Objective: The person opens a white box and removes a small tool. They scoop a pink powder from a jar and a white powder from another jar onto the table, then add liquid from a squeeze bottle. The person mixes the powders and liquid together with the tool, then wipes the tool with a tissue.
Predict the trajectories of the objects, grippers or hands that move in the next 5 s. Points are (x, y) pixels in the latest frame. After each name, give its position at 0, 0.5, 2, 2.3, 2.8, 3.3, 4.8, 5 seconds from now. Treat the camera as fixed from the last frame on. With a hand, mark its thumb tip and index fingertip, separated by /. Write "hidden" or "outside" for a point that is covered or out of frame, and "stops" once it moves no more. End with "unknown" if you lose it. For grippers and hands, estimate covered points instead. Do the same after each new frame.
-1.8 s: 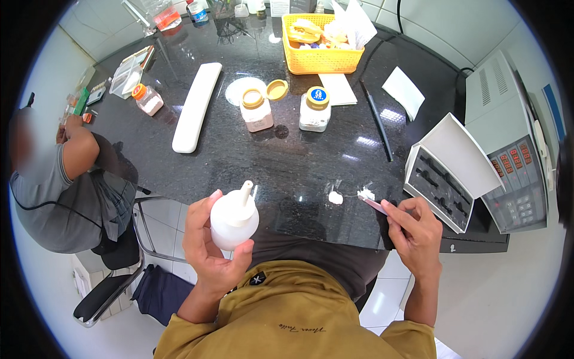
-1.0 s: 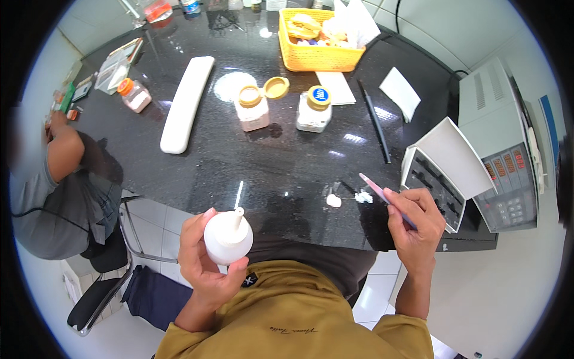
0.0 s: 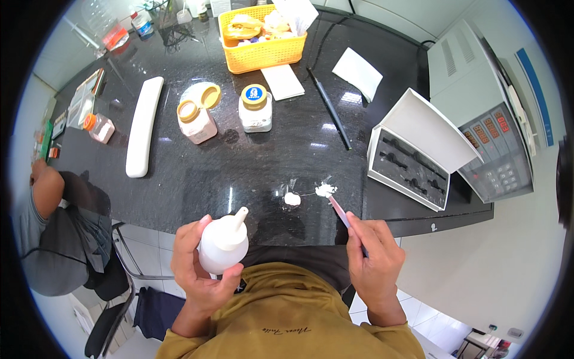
white squeeze bottle: (223, 244) (226, 246) (231, 245) (238, 241) (226, 231) (213, 215) (179, 185) (179, 184)
pink and purple spatula: (347, 223) (354, 210) (352, 198) (353, 197) (365, 192) (327, 181) (364, 208) (358, 203)
left hand: (245, 268)/(203, 219) (249, 271)/(204, 218) (250, 262)/(212, 219) (251, 256)/(226, 213) (236, 247)/(217, 204) (224, 232)/(198, 192) (203, 196)/(156, 178) (201, 195)/(157, 178)
right hand: (357, 229)/(355, 212) (358, 222)/(353, 208) (364, 202)/(358, 187) (361, 203)/(355, 188) (373, 195)/(367, 182) (339, 190)/(332, 176) (371, 212)/(365, 199) (366, 208)/(360, 195)

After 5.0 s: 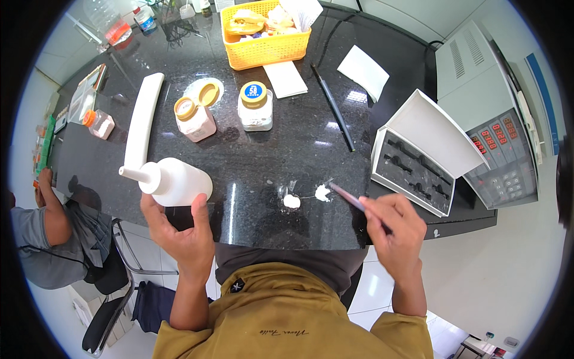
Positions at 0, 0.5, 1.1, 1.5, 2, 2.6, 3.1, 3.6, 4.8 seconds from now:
pink and purple spatula: (361, 206) (356, 208) (364, 207) (372, 209) (364, 202) (345, 212) (365, 214) (320, 149) (320, 149)
white tissue: (363, 73) (363, 73) (363, 73) (363, 73) (363, 73) (363, 73) (363, 73) (363, 73) (331, 172)
right hand: (368, 212)/(363, 199) (365, 213)/(357, 202) (369, 215)/(365, 202) (377, 213)/(373, 201) (368, 209)/(365, 197) (357, 221)/(351, 211) (372, 216)/(370, 205) (344, 90)/(362, 76) (349, 210)/(336, 193)

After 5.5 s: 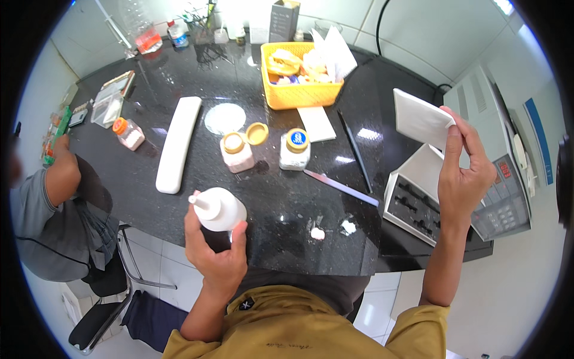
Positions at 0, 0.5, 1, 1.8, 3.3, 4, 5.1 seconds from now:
white squeeze bottle: (219, 209) (205, 193) (199, 161) stops
white tissue: (422, 119) (373, 127) stops
left hand: (241, 223)/(194, 199) (225, 215)/(194, 183) (216, 184)/(187, 152) (196, 230)/(213, 213) (236, 267)/(230, 265) (180, 253)/(180, 253) (223, 282)/(233, 294)
right hand: (450, 127)/(443, 112) (392, 157)/(388, 136) (397, 256)/(395, 257) (376, 246)/(384, 239) (325, 268)/(328, 264) (333, 291)/(333, 289) (423, 254)/(430, 244)

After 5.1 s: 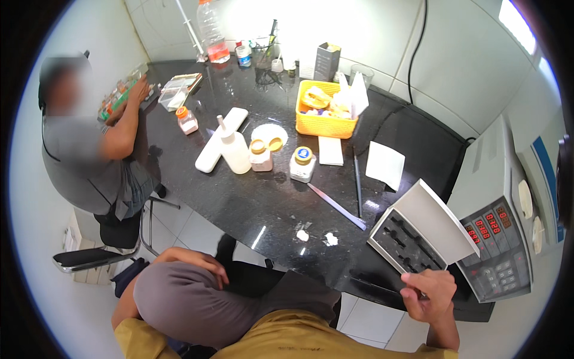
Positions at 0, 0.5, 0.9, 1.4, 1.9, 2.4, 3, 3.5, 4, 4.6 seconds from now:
white tissue: (385, 165) (385, 165) (385, 165) (385, 165) (385, 165) (385, 165) (385, 165) (388, 168) (380, 169) (344, 191)
small beige dental bridge: hidden hidden hidden hidden hidden (314, 152) (322, 192) (325, 177) (324, 175) (329, 184)
left hand: (219, 264)/(224, 280) (180, 219)/(178, 213) (214, 100)/(209, 94) (221, 92)/(225, 83) (245, 192)/(246, 173) (281, 181)/(283, 155) (315, 197)/(324, 190) (323, 183)/(336, 169) (318, 183)/(334, 165) (321, 189)/(326, 184)
right hand: (398, 286)/(404, 275) (347, 127)/(349, 119) (330, 92)/(334, 90) (330, 94)/(333, 94) (329, 94)/(330, 95) (329, 148)/(332, 148) (366, 160)/(374, 154) (389, 161)/(391, 148) (397, 151)/(395, 144) (339, 195)/(336, 182)

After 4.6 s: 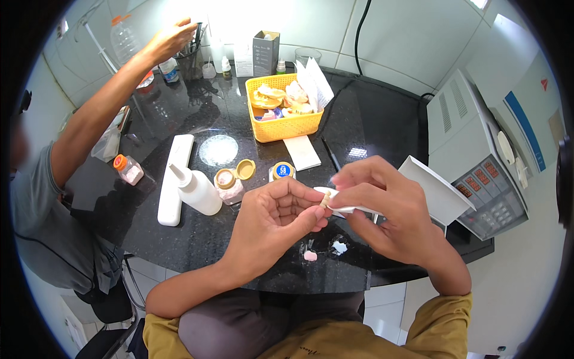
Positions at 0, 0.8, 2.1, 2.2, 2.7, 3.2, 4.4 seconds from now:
white tissue: (345, 203) (351, 205) (343, 206) (350, 204) (349, 205) (357, 201) (347, 209)
small beige dental bridge: (326, 200) (323, 204) (321, 202) (324, 200) (326, 198) (311, 194) (322, 202)
left hand: (319, 209)/(320, 200) (315, 208)/(317, 205) (313, 203)/(316, 202) (313, 202)/(316, 201) (316, 204)/(321, 197) (307, 194)/(310, 184) (315, 209)/(316, 202)
right hand: (344, 210)/(340, 200) (335, 206)/(333, 196) (336, 203)/(322, 188) (341, 198)/(329, 183) (332, 191)/(330, 183) (340, 191)/(344, 183) (326, 201)/(324, 199)

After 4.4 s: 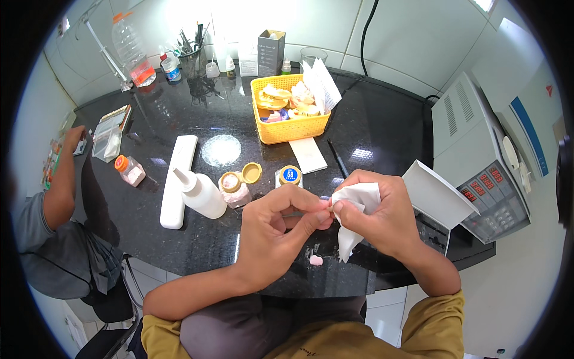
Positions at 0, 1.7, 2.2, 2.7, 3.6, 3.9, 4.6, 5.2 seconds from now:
white tissue: (355, 214) (422, 121) (345, 54) (313, 55) (317, 53) (319, 50) (319, 50) (318, 43)
small beige dental bridge: (330, 206) (340, 218) (336, 233) (331, 231) (328, 223) (331, 226) (327, 220) (325, 219)
left hand: (323, 213)/(325, 207) (328, 221)/(327, 216) (335, 237)/(336, 230) (330, 233)/(336, 227) (328, 226)/(334, 218) (330, 228)/(335, 220) (325, 225)/(329, 215) (324, 226)/(328, 215)
right hand: (334, 206)/(332, 203) (410, 91)/(393, 91) (333, 49)/(331, 50) (316, 56)/(310, 53) (317, 54)/(312, 53) (315, 56)/(313, 54) (314, 52)/(315, 52) (319, 45)/(316, 46)

